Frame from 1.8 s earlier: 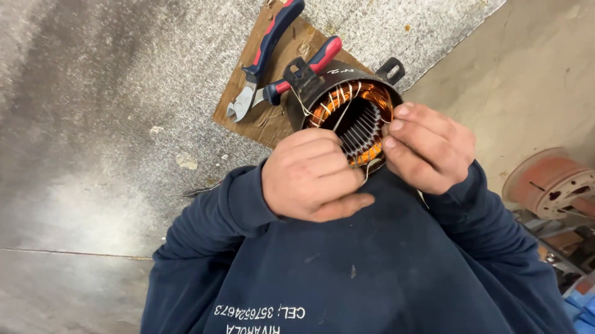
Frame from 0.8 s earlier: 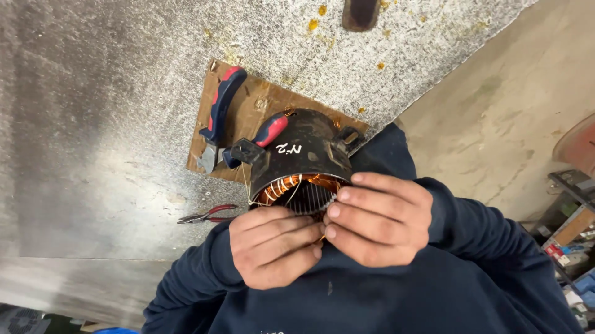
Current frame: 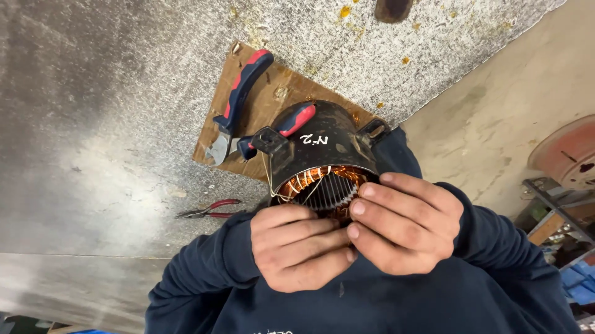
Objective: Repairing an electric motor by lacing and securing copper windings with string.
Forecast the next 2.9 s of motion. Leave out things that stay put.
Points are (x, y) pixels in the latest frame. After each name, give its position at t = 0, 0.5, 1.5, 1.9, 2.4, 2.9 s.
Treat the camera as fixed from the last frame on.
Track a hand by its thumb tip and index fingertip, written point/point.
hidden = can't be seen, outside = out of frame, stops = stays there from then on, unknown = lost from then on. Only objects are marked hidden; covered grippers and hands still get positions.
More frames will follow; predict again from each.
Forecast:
left hand: (339, 247)/(349, 248) (340, 242)/(345, 244) (333, 236)/(340, 238) (330, 239)/(334, 239) (335, 242)/(341, 243) (350, 256)/(351, 259)

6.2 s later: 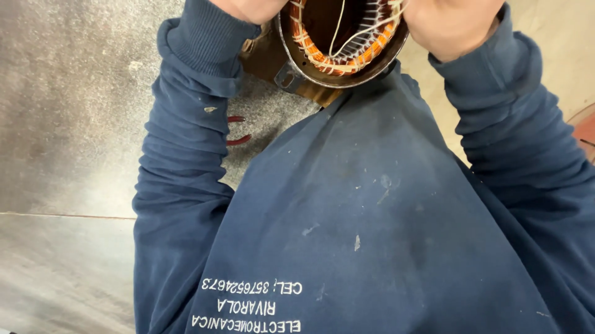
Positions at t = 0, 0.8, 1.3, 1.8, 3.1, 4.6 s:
white lacing string: hidden (384, 57) (378, 77) (334, 18) (319, 37) (353, 16)
copper wire lacing needle: hidden (446, 65) outside hidden outside hidden

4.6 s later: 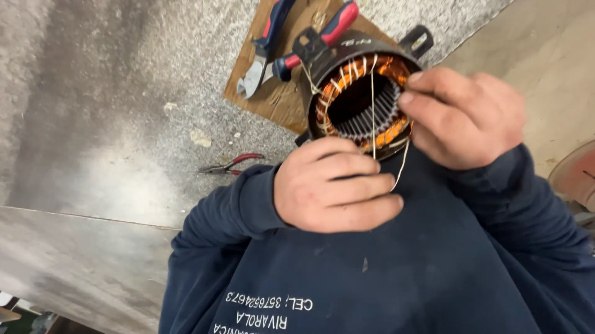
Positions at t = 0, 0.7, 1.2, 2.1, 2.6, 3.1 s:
white lacing string: (374, 125) (373, 140) (379, 86) (377, 99) (375, 91) (375, 91)
left hand: (376, 193)/(397, 200) (323, 148)/(338, 135) (407, 151)/(388, 132) (388, 139)/(382, 130) (396, 140)/(387, 133) (399, 141)/(389, 135)
right hand: (415, 102)/(407, 96) (421, 87)/(412, 99) (405, 114)/(402, 106) (411, 100)/(395, 89) (404, 103)/(389, 89) (402, 102)/(388, 87)

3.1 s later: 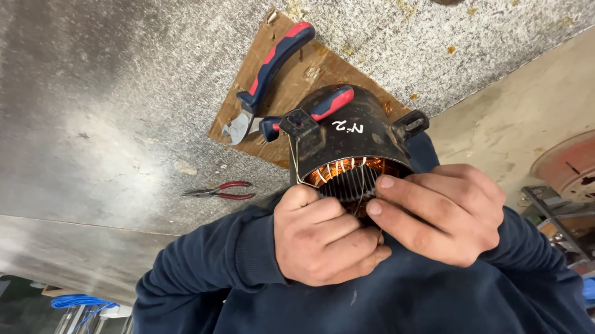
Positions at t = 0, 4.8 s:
white lacing string: (363, 184) (356, 159)
left hand: (380, 242)/(371, 240) (371, 150)/(381, 144)

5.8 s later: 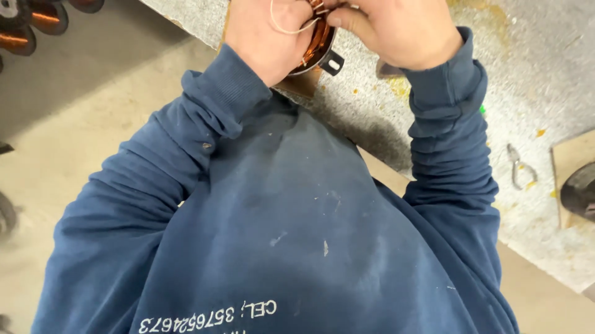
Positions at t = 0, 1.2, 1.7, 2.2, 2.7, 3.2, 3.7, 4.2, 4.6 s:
white lacing string: hidden (259, 29) (280, 11) (304, 19) outside (323, 5) (314, 2) (311, 4) outside
copper wire lacing needle: hidden (308, 17) hidden hidden hidden hidden hidden outside hidden
right hand: (336, 19)/(336, 6) (325, 20)/(330, 12) outside (320, 26)/(336, 16) (326, 3)/(338, 12) (316, 26)/(330, 10) (289, 62)/(297, 53) (302, 79)/(311, 74) (228, 155)/(272, 127)

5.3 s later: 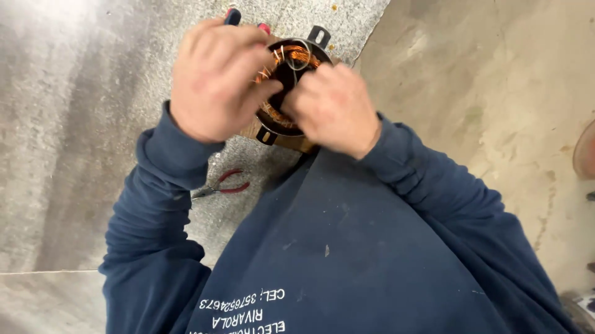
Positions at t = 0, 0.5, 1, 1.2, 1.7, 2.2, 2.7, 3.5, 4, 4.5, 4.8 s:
white lacing string: (297, 67) (298, 95) (290, 94) (293, 92) (278, 103) (283, 111) (275, 91) (276, 91) (276, 94) (269, 89) (264, 87)
copper wire lacing needle: hidden hidden hidden hidden (247, 210) (267, 224) (320, 149) (328, 135) (337, 102) (320, 106) (303, 56)
left hand: (270, 83)/(266, 60) (286, 64)/(298, 47) (278, 75)/(289, 34) (273, 77)/(282, 41) (256, 66)/(254, 43) (259, 63)/(256, 52) (311, 157)/(311, 138) (319, 155)/(316, 151) (320, 152)/(319, 151) (310, 149)/(310, 140) (276, 117)/(280, 106)
right hand: (288, 102)/(290, 97) (301, 166)/(303, 156) (277, 189)/(275, 180) (282, 182)/(282, 175) (291, 194)/(276, 187) (298, 206)/(283, 199) (359, 149)/(348, 153) (332, 94)/(340, 86) (329, 119)/(325, 123) (309, 108)/(320, 107) (308, 57)/(318, 57)

